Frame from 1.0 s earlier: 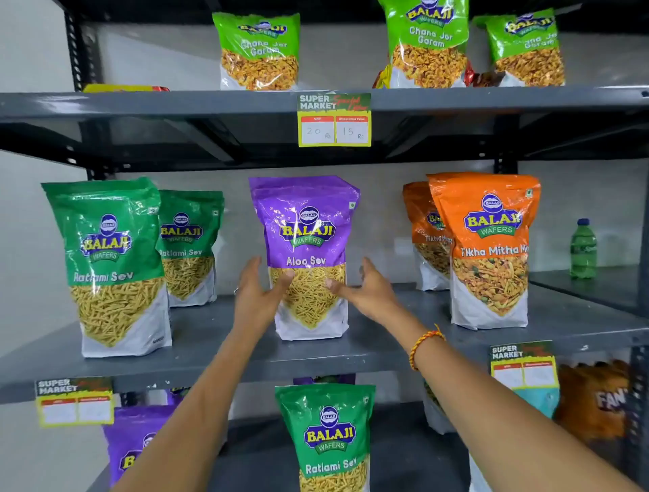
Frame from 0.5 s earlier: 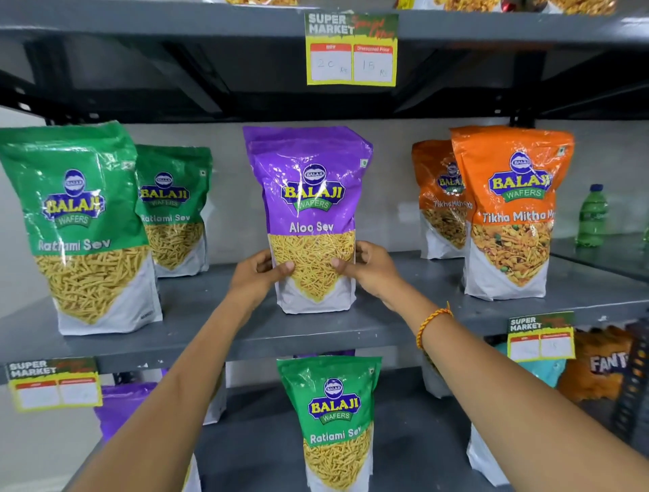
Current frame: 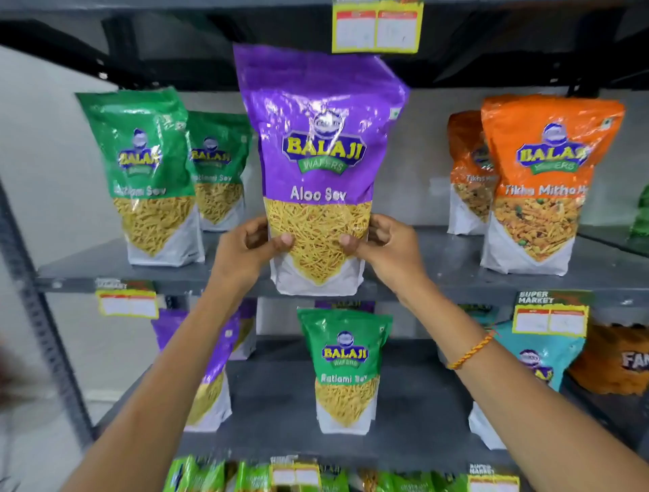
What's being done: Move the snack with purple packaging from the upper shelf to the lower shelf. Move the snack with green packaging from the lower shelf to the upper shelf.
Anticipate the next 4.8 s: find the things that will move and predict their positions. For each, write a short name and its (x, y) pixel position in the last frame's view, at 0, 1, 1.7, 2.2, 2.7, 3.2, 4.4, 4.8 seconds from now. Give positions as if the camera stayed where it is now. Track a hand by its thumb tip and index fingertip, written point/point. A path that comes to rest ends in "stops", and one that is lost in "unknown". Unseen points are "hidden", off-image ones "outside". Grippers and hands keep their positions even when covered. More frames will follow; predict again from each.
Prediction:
purple Aloo Sev snack bag: (318, 181) (260, 378) (258, 375) (264, 370) stops
green Ratlami Sev snack bag: (345, 370) (345, 370) (345, 370) (345, 370) (345, 370) (390, 410) (347, 185) (347, 184)
left hand: (291, 240)/(290, 219) (245, 422)/(233, 394) (249, 409)/(232, 382) (313, 406)/(300, 393) (334, 404)/(329, 388) (386, 457)/(372, 434) (329, 220)/(324, 210) (328, 221)/(319, 209)
right hand: (338, 240)/(347, 218) (274, 414)/(276, 392) (265, 402)/(281, 380) (358, 386)/(370, 388) (358, 398)/(364, 389) (414, 465)/(423, 434) (362, 224)/(366, 213) (358, 223)/(374, 218)

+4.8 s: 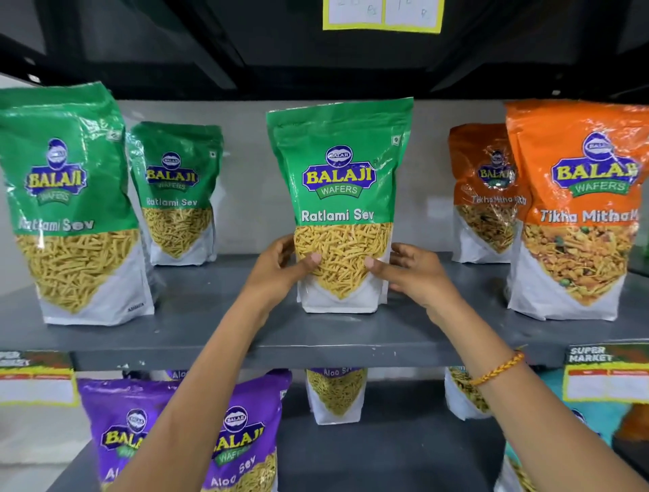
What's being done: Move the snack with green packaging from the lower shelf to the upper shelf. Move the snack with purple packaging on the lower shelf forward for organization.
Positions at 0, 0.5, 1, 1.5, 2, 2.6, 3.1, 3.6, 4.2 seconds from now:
purple Aloo Sev snack bag: (241, 442) (241, 442) (241, 442) (241, 442) (241, 442) (233, 452) (321, 437) (342, 432) (342, 447)
green Ratlami Sev snack bag: (341, 207) (337, 207) (337, 208) (339, 249) stops
left hand: (319, 255)/(307, 238) (320, 278)/(313, 263) (321, 281)/(314, 267) (310, 290)/(291, 261) outside outside/(195, 478) outside/(293, 464) (327, 486)/(309, 452) outside/(317, 480)
right hand: (360, 259)/(375, 248) (351, 289)/(370, 296) (354, 292)/(370, 295) (379, 285)/(394, 267) outside/(300, 490) outside/(257, 469) outside/(340, 466) (354, 488)/(362, 449) outside

